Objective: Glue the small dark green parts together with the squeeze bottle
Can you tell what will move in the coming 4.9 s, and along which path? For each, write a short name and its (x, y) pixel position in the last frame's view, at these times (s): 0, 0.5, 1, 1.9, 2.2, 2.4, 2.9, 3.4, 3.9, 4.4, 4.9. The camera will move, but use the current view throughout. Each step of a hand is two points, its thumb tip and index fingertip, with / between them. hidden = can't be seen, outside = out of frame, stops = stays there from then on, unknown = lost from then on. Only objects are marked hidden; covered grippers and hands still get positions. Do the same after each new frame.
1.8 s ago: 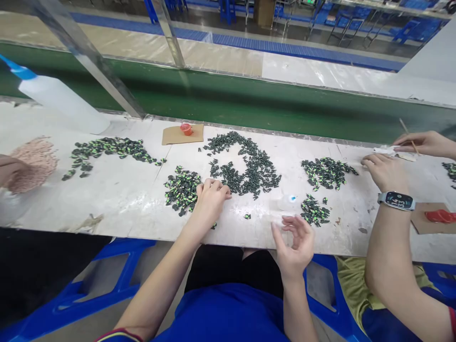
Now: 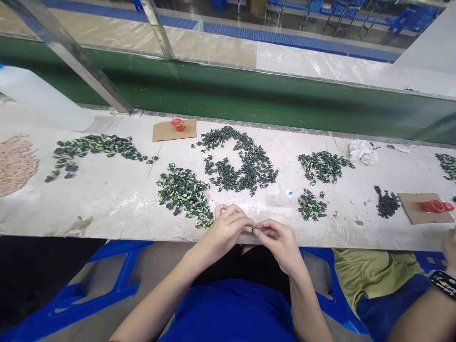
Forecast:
small squeeze bottle with blue tip: (281, 199) (281, 199) (281, 199) (281, 199) (281, 199) (281, 199) (281, 199) (283, 203) (290, 219) (277, 214) (276, 212)
left hand: (247, 223)/(252, 227) (248, 226)/(255, 230) (249, 224)/(255, 230) (248, 221)/(254, 225) (249, 221)/(255, 226) (249, 221)/(256, 225) (215, 186)/(220, 187) (218, 190)/(222, 192) (248, 217)/(250, 211) stops
right hand: (253, 231)/(252, 230) (254, 234)/(254, 233) (254, 232)/(260, 237) (252, 227)/(254, 228) (252, 228)/(255, 229) (252, 229)/(254, 229) (313, 213)/(324, 205) (273, 207)/(282, 201) (292, 213)/(286, 213) (281, 208)/(280, 217) (280, 207)/(279, 217)

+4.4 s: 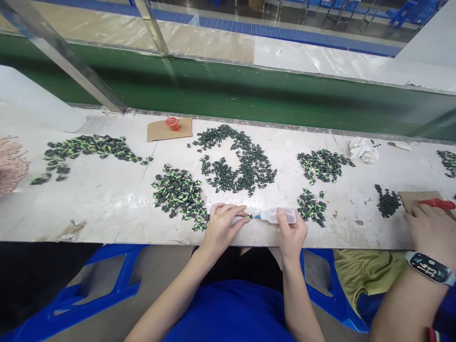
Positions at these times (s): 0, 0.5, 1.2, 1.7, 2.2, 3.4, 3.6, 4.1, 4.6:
small squeeze bottle with blue tip: (276, 216) (274, 214) (275, 216) (301, 205) (282, 202) stops
tiny dark green part: hidden hidden hidden hidden hidden (272, 233) (267, 229) (255, 223) (256, 223)
left hand: (247, 218)/(248, 209) (247, 218)/(248, 211) (246, 217)/(247, 211) (244, 216)/(245, 208) (216, 191)/(218, 193) (250, 227)/(254, 222) (248, 223)/(253, 215) (246, 220)/(251, 221) (252, 227)/(255, 226)
right hand: (280, 209)/(279, 218) (279, 208)/(278, 218) (278, 208)/(279, 219) (297, 208)/(304, 208) (274, 206)/(294, 200) (273, 231)/(273, 229) (270, 229)/(268, 225) (258, 225)/(256, 222) (258, 229)/(255, 228)

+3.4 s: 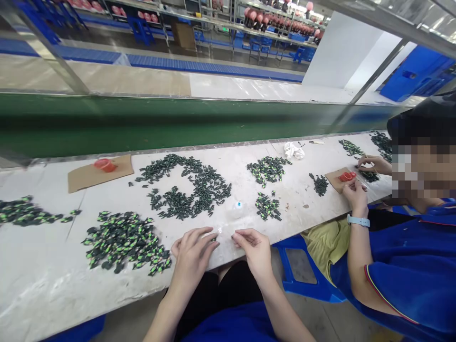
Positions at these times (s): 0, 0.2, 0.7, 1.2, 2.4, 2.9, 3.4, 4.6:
small squeeze bottle with blue tip: (234, 210) (234, 210) (234, 210) (234, 210) (234, 210) (238, 208) (239, 217) (227, 221)
tiny dark green part: (232, 237) (228, 235) (215, 234) (215, 234) hidden hidden hidden hidden
left hand: (214, 242)/(218, 235) (212, 239)/(215, 229) (208, 236)/(213, 235) (211, 239)/(214, 237) (168, 225)/(170, 221) (149, 224)/(156, 225) (206, 237)/(201, 235) (199, 234)/(201, 234)
right hand: (232, 235)/(234, 234) (229, 235)/(229, 232) (217, 235)/(216, 234) (218, 239)/(214, 239) (255, 211)/(260, 203) (231, 214)/(239, 206) (238, 217)/(239, 217) (227, 218)/(234, 224)

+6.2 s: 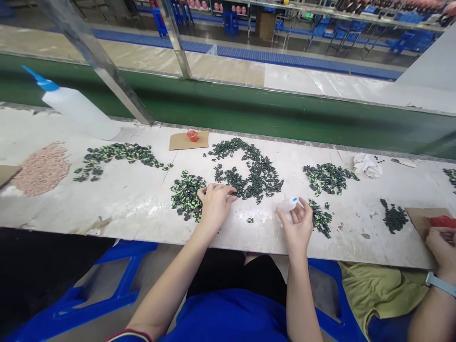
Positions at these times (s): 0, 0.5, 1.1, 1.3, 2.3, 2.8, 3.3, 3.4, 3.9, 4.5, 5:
small squeeze bottle with blue tip: (288, 204) (287, 204) (287, 204) (287, 204) (287, 204) (287, 204) (287, 204) (287, 204) (293, 218) (275, 220) (273, 218)
small black and lime part: (250, 220) (252, 221) (254, 222) (255, 223) (260, 229) (269, 230) hidden hidden hidden hidden hidden
tiny dark green part: hidden (258, 220) (256, 222) (257, 223) (262, 230) (270, 230) hidden hidden hidden hidden hidden
left hand: (233, 196)/(236, 195) (255, 216)/(256, 221) (246, 221)/(253, 223) (249, 223)/(254, 224) (254, 231)/(261, 221) (254, 232)/(263, 227) (207, 223)/(224, 223) (206, 222)/(225, 222) (243, 221)/(245, 222) (245, 219)/(248, 208) (245, 218)/(247, 209)
right hand: (280, 209)/(299, 201) (259, 226)/(257, 222) (258, 224)/(256, 224) (258, 225)/(257, 226) (262, 234)/(271, 230) (274, 232)/(277, 235) (283, 214)/(299, 203) (279, 210)/(291, 202) (289, 222)/(292, 218) (276, 214)/(276, 224) (273, 213)/(274, 224)

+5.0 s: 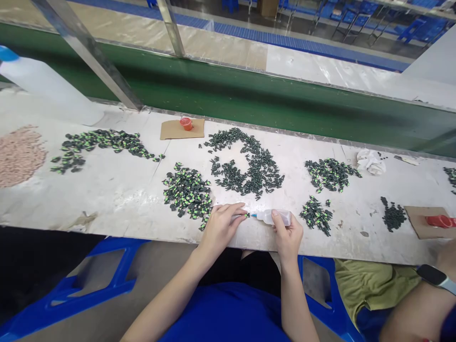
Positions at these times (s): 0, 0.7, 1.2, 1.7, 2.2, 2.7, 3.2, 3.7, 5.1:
small squeeze bottle with blue tip: (274, 218) (273, 218) (279, 218) (287, 203) (282, 197) stops
small black and lime part: (248, 215) (248, 215) (248, 215) (246, 215) (247, 216) (248, 217) (255, 220) (257, 222) hidden
left hand: (243, 215)/(246, 206) (243, 215)/(245, 206) (243, 215)/(245, 206) (239, 198)/(242, 197) (253, 212)/(258, 214) (246, 217)/(250, 216) (252, 221)/(256, 222) (254, 224)/(259, 223) (218, 224)/(229, 223)
right hand: (274, 211)/(274, 222) (274, 211)/(275, 223) (282, 212)/(282, 222) (277, 205)/(293, 203) (265, 221)/(272, 214) (258, 220)/(255, 216) (259, 225)/(256, 223) (262, 228)/(258, 227) (303, 213)/(310, 209)

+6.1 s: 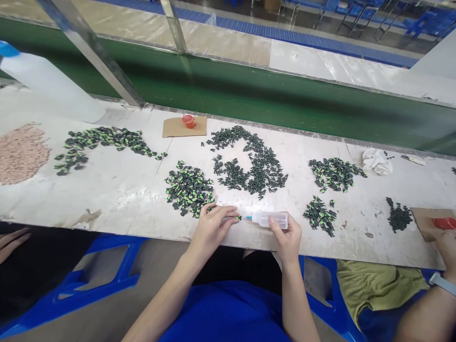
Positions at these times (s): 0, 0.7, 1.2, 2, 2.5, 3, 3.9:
small squeeze bottle with blue tip: (269, 219) (266, 221) (265, 221) (287, 209) (287, 199) stops
right hand: (270, 217)/(271, 224) (266, 217)/(267, 226) (265, 217)/(267, 227) (283, 214)/(293, 214) (282, 210)/(294, 207) (266, 204)/(255, 201) (245, 191)/(248, 180)

